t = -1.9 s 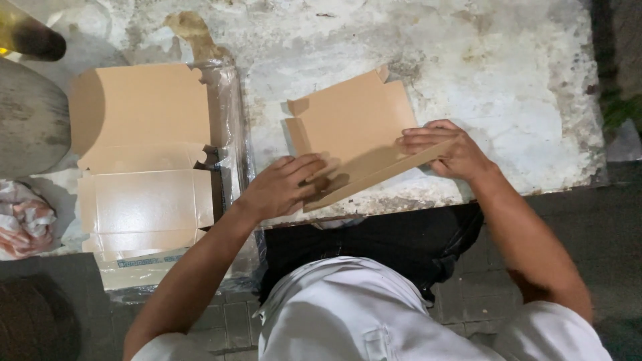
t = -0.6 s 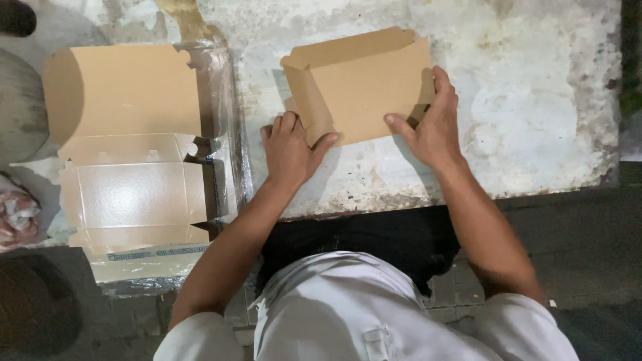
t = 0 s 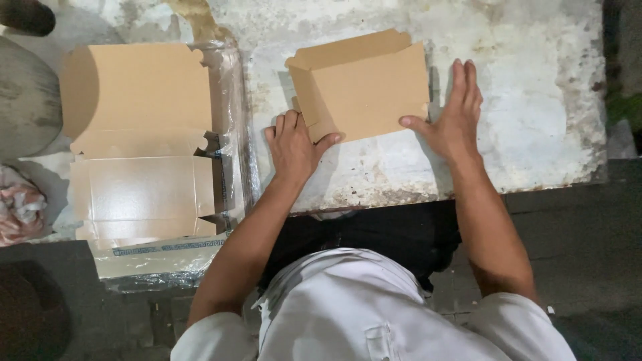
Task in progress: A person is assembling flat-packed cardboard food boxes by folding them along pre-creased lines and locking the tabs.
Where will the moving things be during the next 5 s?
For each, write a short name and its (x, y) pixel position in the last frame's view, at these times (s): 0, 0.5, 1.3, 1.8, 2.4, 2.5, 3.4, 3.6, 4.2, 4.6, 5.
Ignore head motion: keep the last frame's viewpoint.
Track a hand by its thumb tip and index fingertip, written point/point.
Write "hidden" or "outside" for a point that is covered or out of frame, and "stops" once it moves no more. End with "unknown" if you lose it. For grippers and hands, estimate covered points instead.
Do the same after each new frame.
brown cardboard food box: (361, 86) (362, 125) (377, 173) (388, 126) (355, 77) (353, 79) (347, 61) (348, 59) (363, 79) (419, 62) (393, 45)
left hand: (342, 139)/(307, 124) (326, 160)/(327, 160) (313, 209)/(325, 176) (312, 157)/(299, 159) (319, 114)/(305, 105) (317, 114)/(300, 111) (339, 131)/(299, 111) (337, 132)/(299, 112) (335, 158)/(337, 159) (396, 202)/(407, 199) (378, 144)/(372, 146)
right hand: (401, 121)/(459, 66) (430, 156)/(454, 100) (414, 176)/(391, 142) (419, 162)/(417, 138) (401, 112)/(412, 105) (398, 110)/(415, 107) (335, 132)/(375, 61) (361, 131)/(400, 64) (446, 149)/(422, 98) (444, 101)/(423, 90) (433, 58)/(422, 57)

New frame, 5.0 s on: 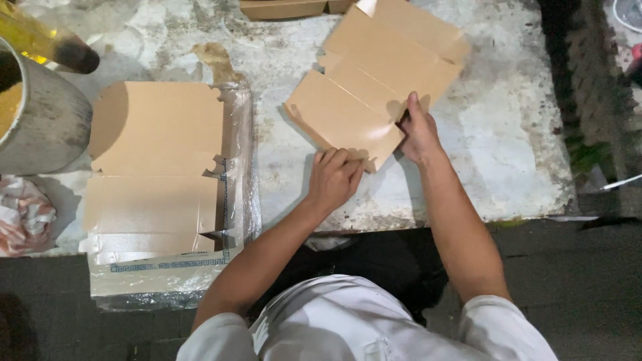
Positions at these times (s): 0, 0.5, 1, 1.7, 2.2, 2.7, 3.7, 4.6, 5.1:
brown cardboard food box: (376, 82) (345, 86) (354, 92) (359, 104) (366, 86) (367, 87) (351, 110) (377, 108) (382, 113)
left hand: (364, 166)/(359, 167) (370, 158)/(369, 153) (377, 156)/(379, 156) (383, 161)/(383, 154) (376, 163)/(384, 153) (378, 158)/(381, 154) (334, 169)/(311, 146) (350, 182)/(344, 169) (354, 183)/(349, 177)
right hand: (411, 93)/(404, 95) (383, 138)/(389, 133) (392, 149)/(396, 149) (386, 162)/(399, 161) (384, 163)/(394, 162) (369, 168)/(383, 167) (347, 197)/(351, 180) (366, 182)/(371, 178) (363, 186)/(365, 178)

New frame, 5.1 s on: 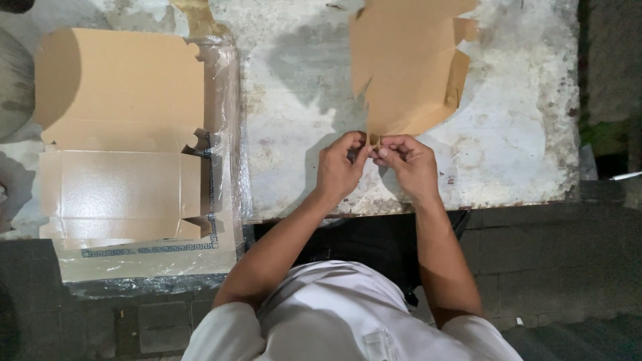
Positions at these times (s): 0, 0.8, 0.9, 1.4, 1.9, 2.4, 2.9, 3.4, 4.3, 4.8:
brown cardboard food box: (409, 65) (426, 67) (426, 59) (402, 45) (438, 91) (428, 99) (418, 93) (374, 99) (395, 92) (454, 115)
left hand: (373, 146)/(367, 139) (371, 144)/(368, 140) (372, 146)/(368, 140) (370, 144)/(360, 134) (356, 128)/(352, 130) (345, 122)/(344, 125) (392, 113)/(380, 102) (394, 129)/(404, 121) (389, 145)/(378, 122) (403, 154)/(411, 151)
right hand: (380, 149)/(382, 141) (375, 148)/(379, 143) (374, 149)/(378, 144) (371, 162)/(369, 141) (431, 171)/(447, 160) (444, 159)/(454, 151) (423, 152)/(441, 121) (433, 151)/(459, 132) (392, 150)/(389, 150) (410, 144)/(402, 144)

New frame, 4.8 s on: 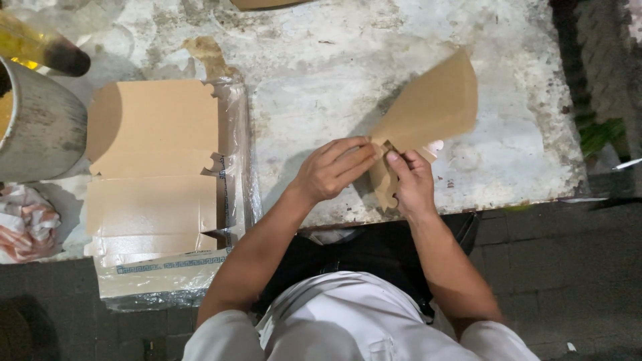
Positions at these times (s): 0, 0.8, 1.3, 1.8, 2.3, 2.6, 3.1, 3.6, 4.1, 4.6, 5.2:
brown cardboard food box: (419, 120) (416, 124) (420, 118) (416, 121) (416, 142) (395, 137) (372, 121) (341, 111) (327, 124) (325, 129) (309, 138)
left hand: (371, 157)/(378, 154) (369, 157)/(377, 155) (377, 155)/(382, 156) (375, 164)/(382, 163) (371, 154)/(371, 128) (349, 135)/(348, 119) (318, 110)/(298, 92) (372, 173)/(379, 156) (353, 153)/(354, 153) (352, 153)/(358, 156) (353, 156)/(355, 161)
right hand: (389, 152)/(382, 153) (389, 161)/(391, 163) (394, 157)/(395, 153) (386, 154)/(385, 144) (378, 156)/(373, 160) (379, 172)/(378, 156) (412, 148)/(427, 122) (387, 152)/(392, 137) (388, 152)/(383, 143) (367, 158)/(366, 151) (360, 160)/(374, 150)

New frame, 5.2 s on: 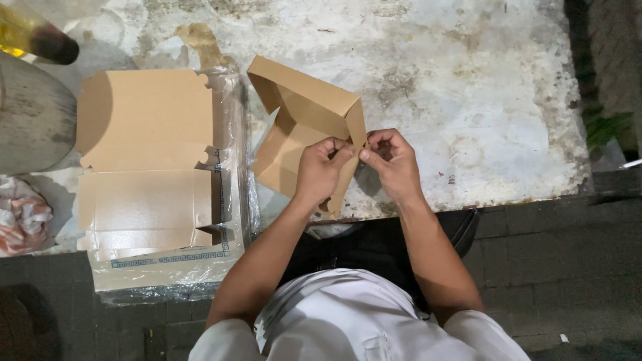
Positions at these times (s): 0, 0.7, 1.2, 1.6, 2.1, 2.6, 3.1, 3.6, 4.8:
brown cardboard food box: (306, 128) (297, 126) (295, 131) (295, 129) (292, 128) (296, 128) (290, 125) (286, 127) (382, 70)
left hand: (351, 148)/(353, 154) (345, 153)/(344, 168) (341, 153)/(344, 163) (342, 152)/(345, 165) (342, 151)/(343, 164) (343, 150)/(345, 162) (339, 148)/(337, 163) (344, 150)/(342, 161) (336, 147)/(341, 136)
right hand: (358, 152)/(373, 142) (353, 152)/(361, 149) (349, 149)/(359, 147) (352, 151)/(361, 150) (349, 153)/(360, 153) (349, 154)/(361, 154) (348, 155)/(354, 150) (341, 152)/(349, 151) (385, 143)/(382, 126)

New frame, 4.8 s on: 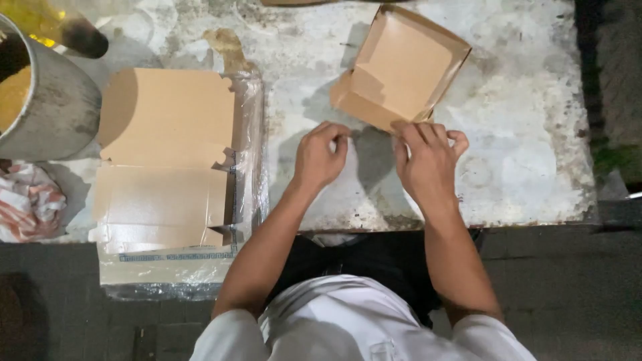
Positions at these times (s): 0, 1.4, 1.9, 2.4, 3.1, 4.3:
brown cardboard food box: (401, 72) (403, 56) (368, 99) (360, 109) (362, 113) (352, 95)
left hand: (350, 144)/(356, 133) (374, 95)/(381, 88) (397, 123)/(401, 112) (391, 133)/(396, 134) (390, 141)/(388, 147) (371, 161)/(379, 166)
right hand: (398, 143)/(398, 126) (390, 104)/(389, 101) (401, 138)/(431, 120) (414, 136)/(395, 132) (402, 133)/(413, 120) (402, 143)/(408, 131)

